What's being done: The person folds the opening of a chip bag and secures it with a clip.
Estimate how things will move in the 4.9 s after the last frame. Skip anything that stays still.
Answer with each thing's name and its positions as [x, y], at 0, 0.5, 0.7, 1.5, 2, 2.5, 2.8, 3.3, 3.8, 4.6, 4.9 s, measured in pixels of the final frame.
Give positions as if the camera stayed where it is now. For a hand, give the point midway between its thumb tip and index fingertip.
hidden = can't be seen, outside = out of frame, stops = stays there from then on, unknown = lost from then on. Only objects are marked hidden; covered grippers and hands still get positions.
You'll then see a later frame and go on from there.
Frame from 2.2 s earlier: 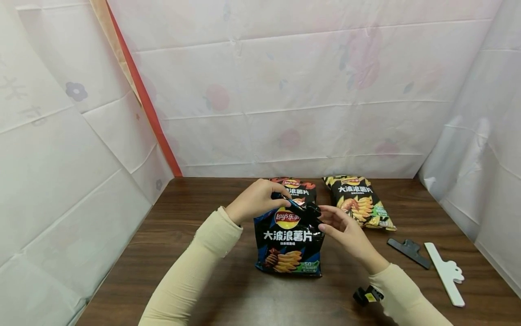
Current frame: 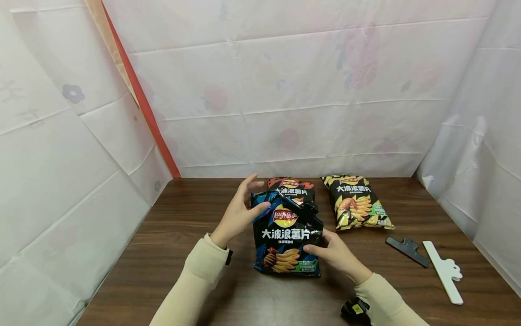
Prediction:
blue chip bag with black clip: [287, 235] [286, 235] [287, 235] [285, 234] [278, 232] [267, 230] [261, 229] [251, 226] [241, 223] [234, 217] [232, 215]
left hand: [257, 188] [252, 209] [254, 218] [262, 226] [255, 226] [244, 225] [237, 225] [227, 223] [218, 220] [209, 213] [207, 211]
right hand: [297, 239] [297, 239] [297, 238] [294, 236] [287, 234] [275, 231] [269, 232] [259, 227] [251, 223] [248, 214] [246, 214]

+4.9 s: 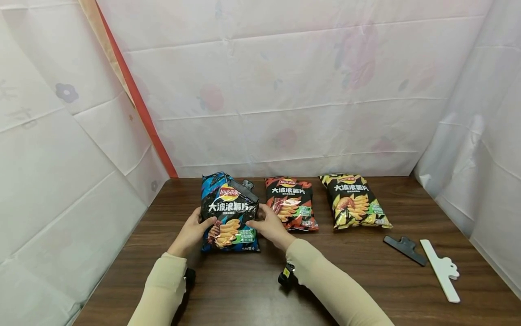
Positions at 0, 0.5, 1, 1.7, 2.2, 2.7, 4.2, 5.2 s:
blue chip bag with black clip: [230, 215] [228, 213] [226, 210] [225, 208] [225, 207] stops
left hand: [204, 211] [204, 209] [201, 207] [199, 200] [201, 198] [200, 197] [196, 196] [229, 188]
right hand: [244, 214] [244, 213] [241, 211] [239, 206] [238, 206] [237, 205] [239, 202] [285, 186]

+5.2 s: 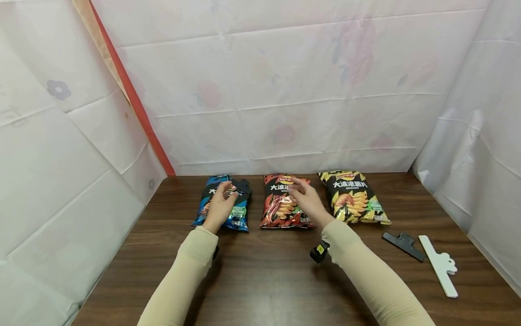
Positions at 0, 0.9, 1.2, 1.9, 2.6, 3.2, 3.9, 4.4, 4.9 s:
red chip bag: [287, 201] [287, 201] [288, 200] [288, 201] [286, 201] [285, 202] [285, 206] [286, 210] [287, 213]
left hand: [227, 187] [257, 195] [259, 196] [261, 199] [261, 199] [262, 200] [266, 205] stops
right hand: [284, 183] [305, 188] [305, 193] [301, 195] [300, 195] [300, 198] [303, 204] [305, 206] [307, 209]

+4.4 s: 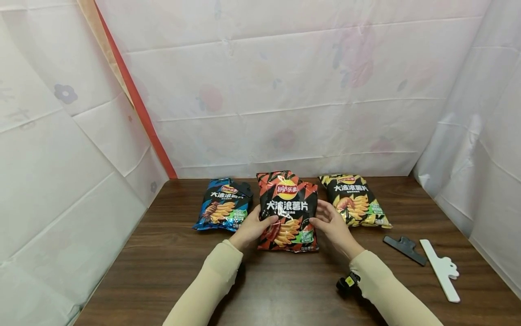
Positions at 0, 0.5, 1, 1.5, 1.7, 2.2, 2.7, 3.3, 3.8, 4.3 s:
red chip bag: [287, 213] [288, 216] [289, 219] [289, 222] [289, 222] [288, 224] stops
left hand: [268, 210] [267, 212] [266, 215] [264, 217] [265, 218] [265, 221] [264, 222] [261, 211] [257, 198] [260, 184]
right hand: [306, 209] [308, 212] [309, 213] [314, 200] [313, 196] [310, 201] stops

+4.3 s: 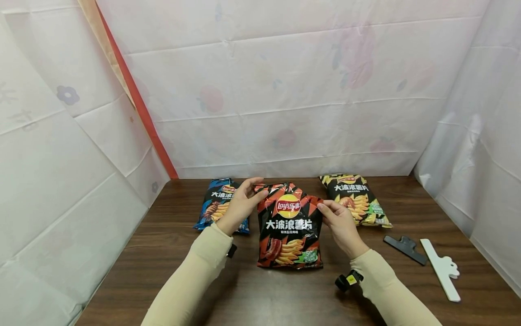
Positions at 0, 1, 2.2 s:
left hand: [260, 185] [277, 176] [282, 188]

